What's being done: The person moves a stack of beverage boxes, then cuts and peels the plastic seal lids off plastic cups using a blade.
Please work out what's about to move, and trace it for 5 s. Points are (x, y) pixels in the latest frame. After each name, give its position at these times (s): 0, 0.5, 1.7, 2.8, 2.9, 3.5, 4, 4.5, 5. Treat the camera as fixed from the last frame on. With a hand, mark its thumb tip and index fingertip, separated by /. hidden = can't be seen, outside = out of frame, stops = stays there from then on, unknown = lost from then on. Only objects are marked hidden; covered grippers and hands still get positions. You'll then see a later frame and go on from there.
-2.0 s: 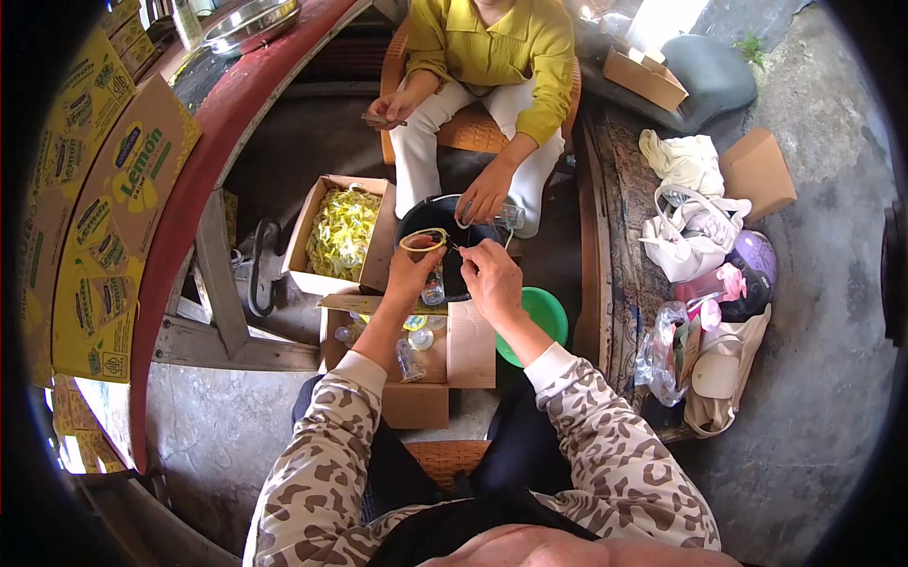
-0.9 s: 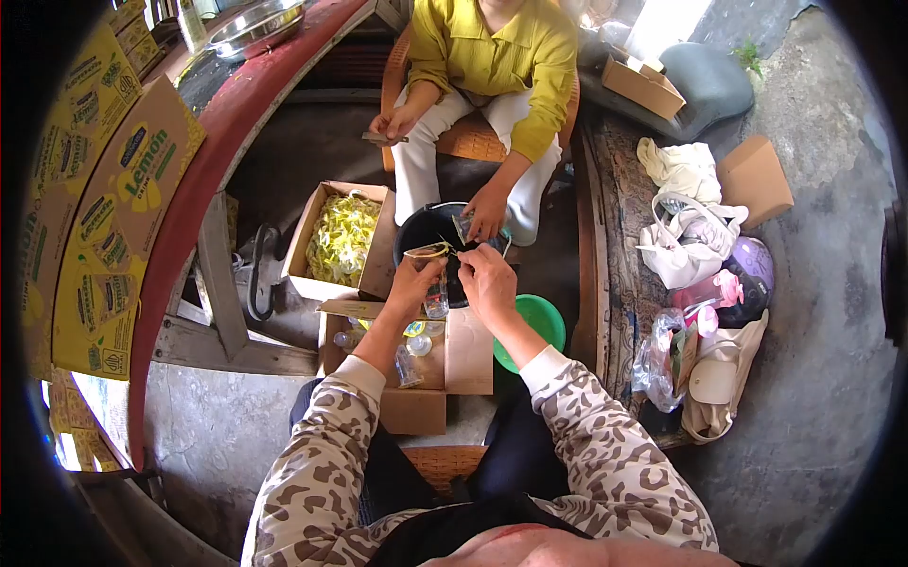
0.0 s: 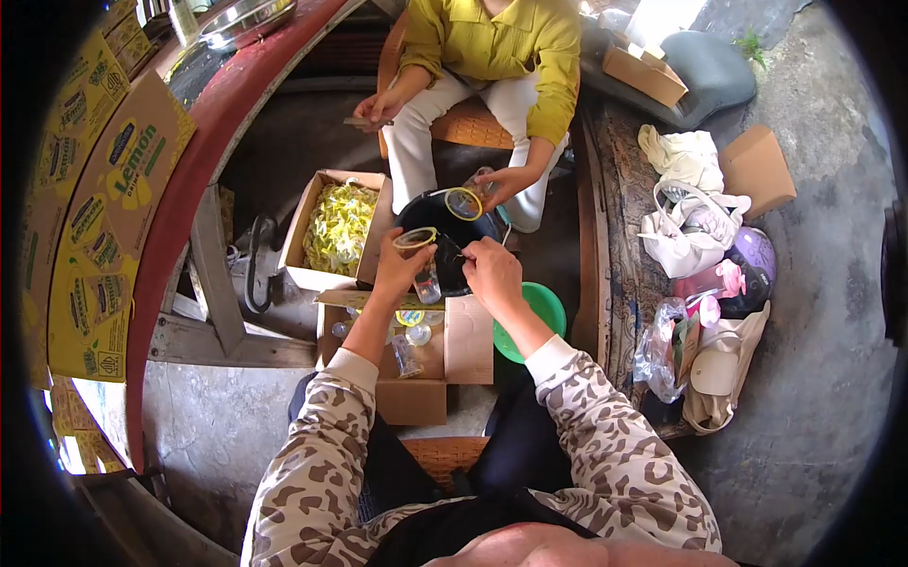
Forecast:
clear plastic cup with yellow rim: (421, 264) (443, 260) (441, 258) (442, 265) (442, 265) (442, 267) (438, 254) (439, 263) (442, 265)
left hand: (432, 248)/(408, 230) (439, 256)/(435, 248) (436, 253)/(434, 245) (436, 260)/(435, 252) (436, 259)/(434, 250) (438, 260)/(440, 250) (434, 262)/(439, 248) (437, 256)/(436, 246) (442, 262)/(441, 252)

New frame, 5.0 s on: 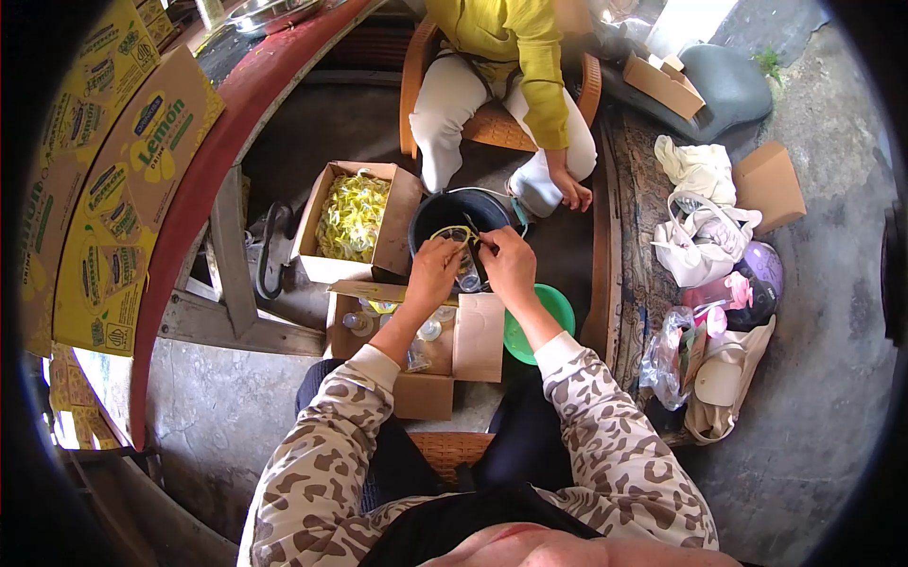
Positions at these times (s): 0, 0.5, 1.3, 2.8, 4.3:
left hand: (462, 257)/(461, 247) (458, 250)/(458, 243) (455, 251)/(454, 244) (460, 255)/(460, 249) (457, 250)/(431, 223)

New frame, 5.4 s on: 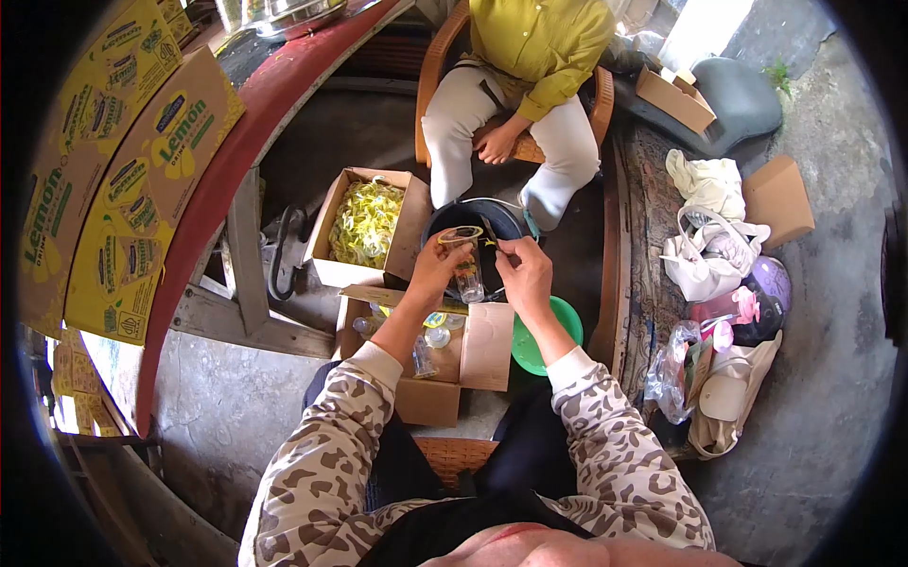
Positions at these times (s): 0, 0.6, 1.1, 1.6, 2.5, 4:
clear plastic cup with yellow rim: (465, 262) (472, 272) (453, 265) (389, 193) (418, 305) (458, 257)
small metal blade: (490, 232) (490, 236) (493, 231) (487, 231) (471, 263) (477, 253)
left hand: (469, 246)/(460, 232) (475, 250)/(471, 240) (472, 246)/(450, 225) (400, 179)/(346, 140) (428, 298)/(396, 262) (458, 255)/(459, 245)
right hand: (500, 253)/(502, 246) (500, 256)/(501, 249) (503, 250)/(504, 244) (500, 250)/(503, 243) (486, 285)/(488, 279) (490, 265)/(488, 259)

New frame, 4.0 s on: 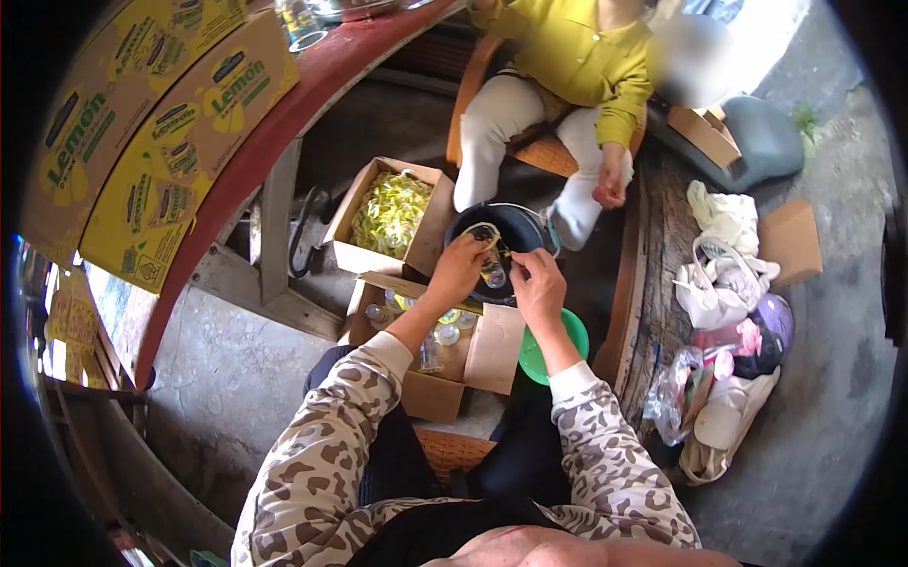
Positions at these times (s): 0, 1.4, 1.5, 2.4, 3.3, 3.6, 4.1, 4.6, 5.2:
clear plastic cup with yellow rim: (487, 255) (498, 268) (502, 272) (489, 245) (499, 251) (495, 247) (494, 256) (408, 278) (86, 305)
small metal blade: (506, 252) (513, 250) (514, 248) (526, 249) (519, 256) (518, 255) (515, 267) (505, 280) (503, 282)
left hand: (487, 253)/(488, 243) (491, 263)/(495, 258) (496, 268)/(501, 262) (474, 245)/(477, 235) (482, 253)/(487, 242) (475, 247)/(483, 239) (502, 273)/(497, 245) (424, 324)/(403, 271) (112, 310)/(102, 318)
right hand: (517, 265)/(517, 259) (523, 267)/(524, 260) (522, 266)/(524, 260) (533, 268)/(536, 260) (518, 268)/(522, 262) (522, 271)/(527, 262) (519, 283)/(523, 274) (513, 296)/(514, 286) (511, 299)/(513, 290)

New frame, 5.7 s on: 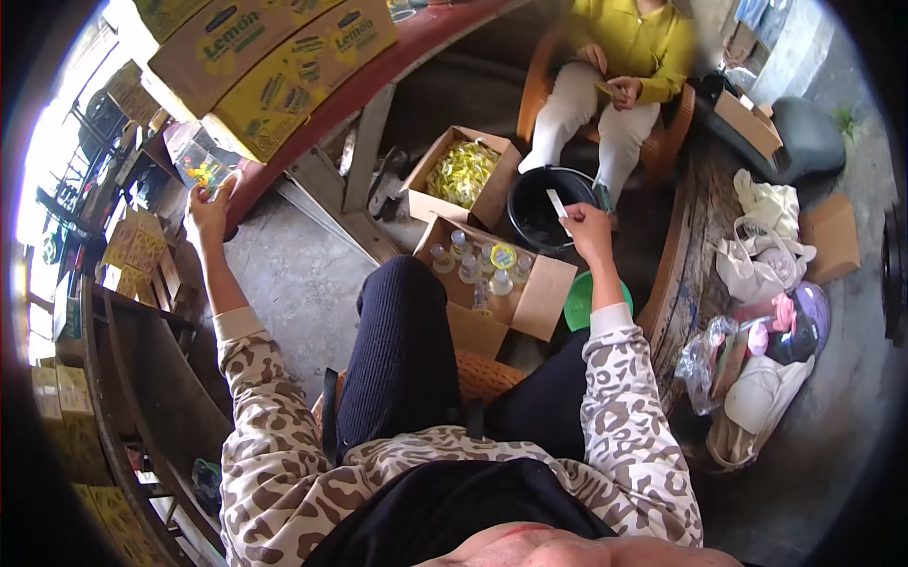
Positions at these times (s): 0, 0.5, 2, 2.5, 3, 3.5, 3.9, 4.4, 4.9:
small metal blade: (558, 204) (561, 203) (562, 200) (556, 213) (568, 198) (558, 189) (554, 192) (546, 189) (564, 188)
clear plastic cup with yellow seal lid: (502, 257) (502, 257) (502, 257) (507, 261) (528, 205) (519, 196) (530, 196) (537, 196) (539, 194)
left hand: (233, 178)/(200, 184) (227, 176)/(191, 182) (493, 268)/(514, 251) (493, 272)/(511, 248) (518, 221)/(515, 189) (531, 206)/(528, 188) (537, 216)/(534, 187) (542, 216)/(542, 185) (546, 215)/(542, 184)
right hand: (562, 219)/(564, 211) (566, 217)/(569, 210) (570, 215)/(572, 209) (563, 225)/(565, 220) (577, 214)/(577, 210) (572, 200)/(573, 196) (565, 199)/(561, 192) (559, 198)/(556, 193) (583, 195)/(577, 191)

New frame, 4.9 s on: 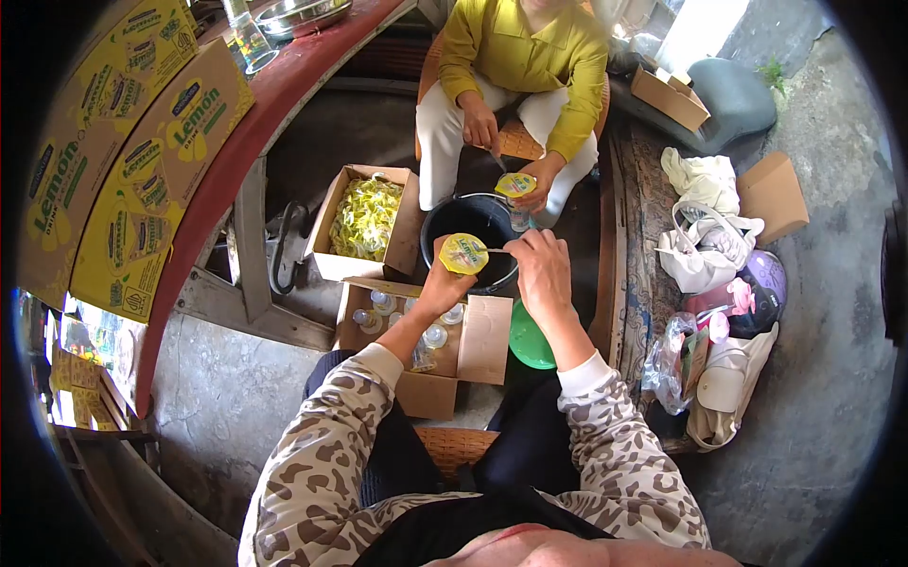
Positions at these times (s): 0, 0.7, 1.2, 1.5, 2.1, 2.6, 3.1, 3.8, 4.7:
small metal blade: (491, 251) (478, 257) (481, 254) (491, 246) (519, 244) (506, 268) (504, 272) stops
clear plastic cup with yellow seal lid: (461, 257) (472, 263) (472, 258) (463, 249) (451, 259) (446, 267) (452, 267) (455, 267) (444, 264)
left hand: (473, 276)/(461, 239) (482, 282)/(469, 245) (486, 274)/(466, 240) (473, 261)/(457, 234) (465, 260)/(443, 245) (459, 266)/(436, 258) (453, 278)/(442, 253) (454, 276)/(447, 253) (447, 274)/(433, 250)
right hand: (515, 255)/(507, 251) (492, 264)/(493, 259) (493, 263)/(494, 258) (511, 254)/(507, 249) (538, 250)/(533, 247) (524, 268)/(520, 266) (524, 272)/(519, 271) stops

